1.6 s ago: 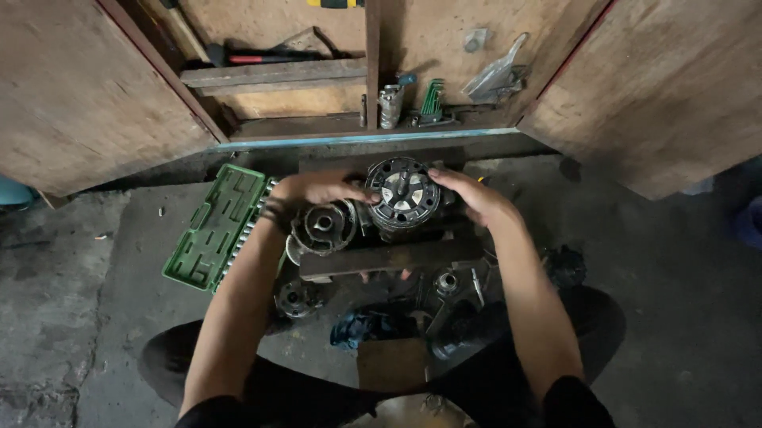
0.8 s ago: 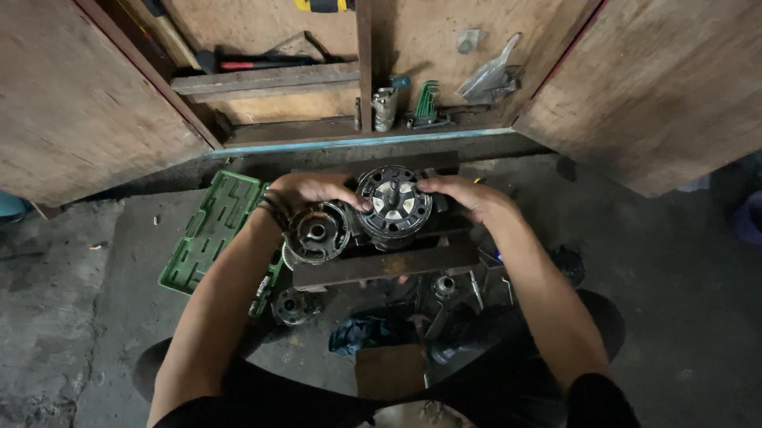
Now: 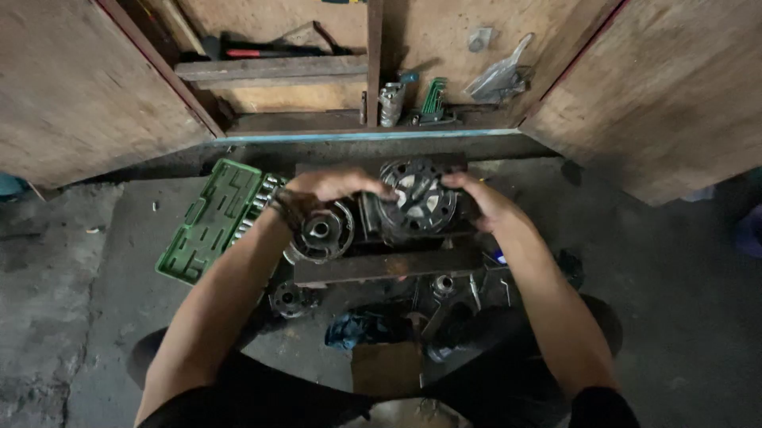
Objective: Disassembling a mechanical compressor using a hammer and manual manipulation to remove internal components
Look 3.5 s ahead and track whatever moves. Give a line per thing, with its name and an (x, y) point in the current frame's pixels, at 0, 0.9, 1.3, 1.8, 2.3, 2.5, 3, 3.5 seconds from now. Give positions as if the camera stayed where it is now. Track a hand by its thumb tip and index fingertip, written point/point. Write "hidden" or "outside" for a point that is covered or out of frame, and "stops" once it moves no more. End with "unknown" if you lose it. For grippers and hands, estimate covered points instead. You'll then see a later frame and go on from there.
open compressor body with silver valve plate: (416, 202) (359, 210) (289, 298) (277, 370) (285, 334) (283, 325) (240, 290) (227, 260)
left hand: (390, 196)/(392, 191) (286, 198)/(337, 188) (259, 286)/(280, 271) (235, 356)/(251, 350) (255, 368)/(229, 342) (268, 340)/(243, 327) (222, 297)/(227, 291) (220, 271)/(221, 270)
right hand: (437, 174)/(433, 181) (405, 194)/(380, 186) (310, 280)/(282, 263) (300, 352)/(301, 331) (328, 329)/(320, 331) (320, 322)/(321, 315) (273, 288)/(286, 267) (364, 326)/(358, 321)

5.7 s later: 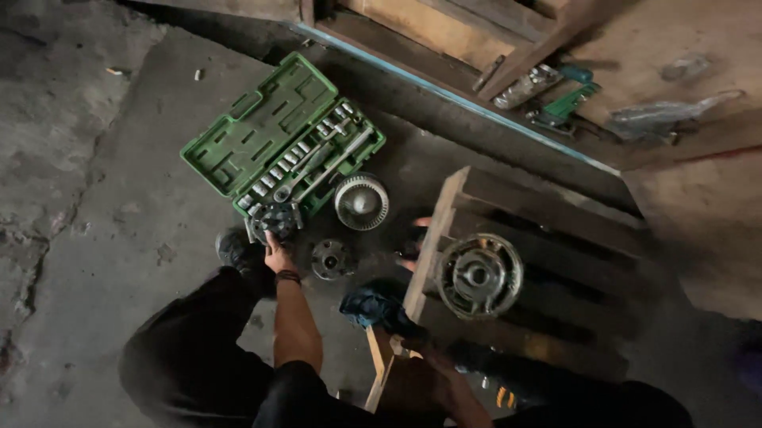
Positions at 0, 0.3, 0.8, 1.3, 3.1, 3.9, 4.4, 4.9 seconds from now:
round chambered compressor end cover: (479, 277) (479, 277) (479, 277) (479, 277) (293, 175) (299, 197) (303, 196) (313, 187)
left hand: (266, 225)/(272, 231) (261, 228)/(275, 230) (254, 222)/(266, 212) (263, 228)/(265, 221) (281, 183)/(280, 188) (283, 197)/(283, 202) (292, 202)/(285, 200) (295, 191)/(295, 178)
right hand: (428, 397)/(416, 389) (431, 358)/(417, 353) (427, 360)/(423, 342) (417, 372)/(420, 345) (421, 353)/(405, 351) unknown

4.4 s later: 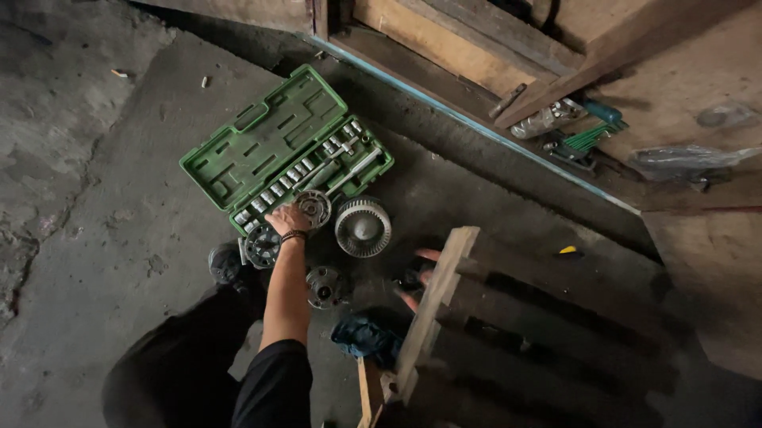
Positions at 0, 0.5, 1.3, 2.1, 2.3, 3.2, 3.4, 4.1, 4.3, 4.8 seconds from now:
round chambered compressor end cover: (312, 209) (324, 199) stops
assembled dark compressor with tubular nose: (325, 288) (325, 288) (325, 288) (325, 266) (333, 276) (333, 307) (331, 302) outside outside outside
left hand: (301, 214)/(294, 212) (305, 207)/(305, 193) (344, 279)/(325, 246) (346, 265)/(340, 247) (308, 247)/(298, 247) (309, 283)/(309, 294) (303, 279)/(300, 286) outside outside outside

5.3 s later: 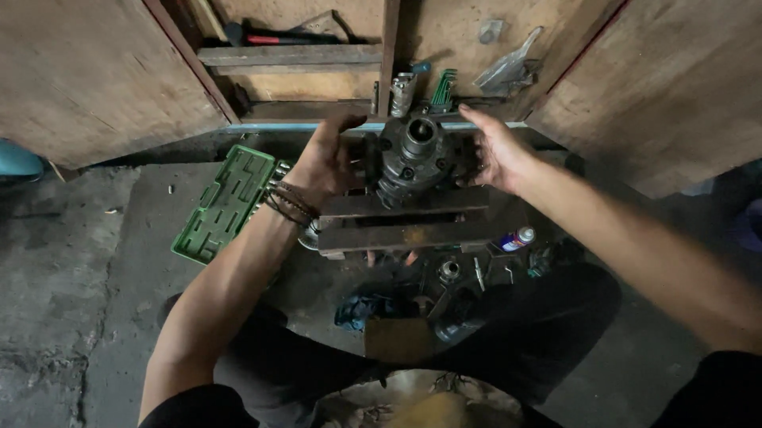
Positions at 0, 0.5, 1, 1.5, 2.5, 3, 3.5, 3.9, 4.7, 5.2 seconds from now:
assembled dark compressor with tubular nose: (412, 159) (407, 154) (385, 147) stops
left hand: (357, 114)/(362, 131) (356, 116)/(361, 132) (304, 193)/(321, 185) (360, 285)/(358, 291) (356, 303)/(346, 306) (344, 320)/(338, 326) (333, 321)/(332, 325) (326, 322)/(324, 327) (336, 307)/(331, 312) (348, 293)/(342, 291)
right hand: (463, 98)/(460, 134) (448, 110)/(452, 130) (478, 149)/(472, 146) (519, 227)/(539, 226) (409, 280)/(425, 266) unknown

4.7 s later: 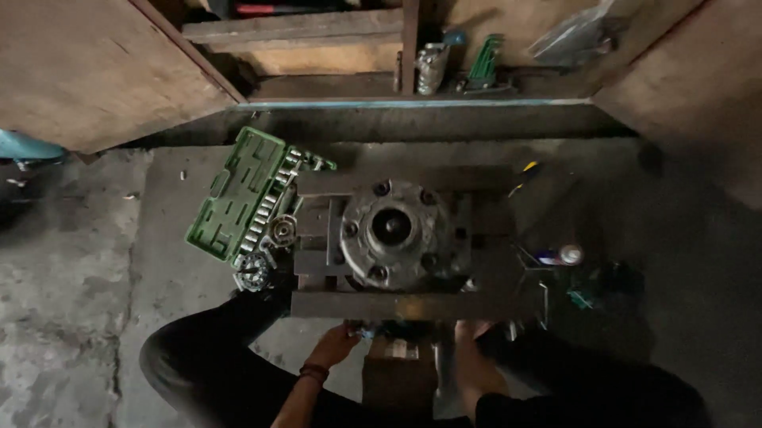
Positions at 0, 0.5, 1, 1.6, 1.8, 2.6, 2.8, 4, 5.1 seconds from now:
long metal hex key wrench: hidden hidden (692, 286) (483, 271) (479, 268) (484, 304) (492, 322) (452, 329) (460, 333)
left hand: (357, 337)/(353, 339) (369, 331)/(363, 324) (374, 328)/(366, 323) outside/(349, 397) (312, 364)/(316, 337) (445, 291)/(452, 257) (440, 285)/(444, 277) (437, 310)/(441, 303) (429, 309)/(430, 312)
right hand: (483, 318)/(485, 320) (579, 324)/(580, 320) (666, 271)/(691, 278) (448, 269)/(461, 251) (451, 268)/(454, 252) (442, 284)/(433, 275) (444, 298)/(443, 286) (455, 324)/(444, 307) (463, 342)/(480, 306)

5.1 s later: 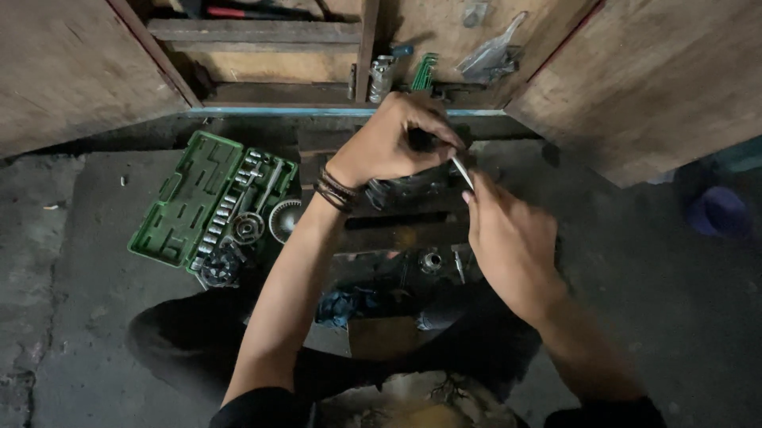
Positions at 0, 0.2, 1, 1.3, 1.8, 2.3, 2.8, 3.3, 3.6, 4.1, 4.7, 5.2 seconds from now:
assembled dark compressor with tubular nose: (411, 176) (411, 176) (411, 176) (422, 154) (429, 163) (425, 152) (430, 153) (430, 155) (427, 151) (428, 150) (428, 151) (427, 156)
long metal hex key wrench: (467, 180) (467, 180) (469, 181) (470, 187) (478, 177) (438, 130) (442, 130) (472, 97) (490, 119) (493, 179) (483, 192) (483, 149)
left hand: (454, 153)/(455, 153) (463, 161)/(451, 161) (454, 183)/(383, 100) (446, 175)/(401, 129) (445, 185)/(415, 130) (438, 179)/(415, 117) (446, 171)/(420, 112) (448, 175)/(419, 114) (446, 187)/(415, 118) (446, 188)/(419, 114) (448, 186)/(421, 115) (458, 180)/(444, 141)
right hand: (465, 195)/(471, 176) (463, 191)/(471, 180) (472, 194)/(480, 187) (474, 198)/(492, 202) (487, 181)/(506, 179) (427, 105)/(432, 96) (437, 102)/(432, 95) (484, 67)/(490, 71) (513, 129)/(514, 128) (498, 193)/(498, 186) (486, 206)/(485, 191) (505, 153)/(493, 145)

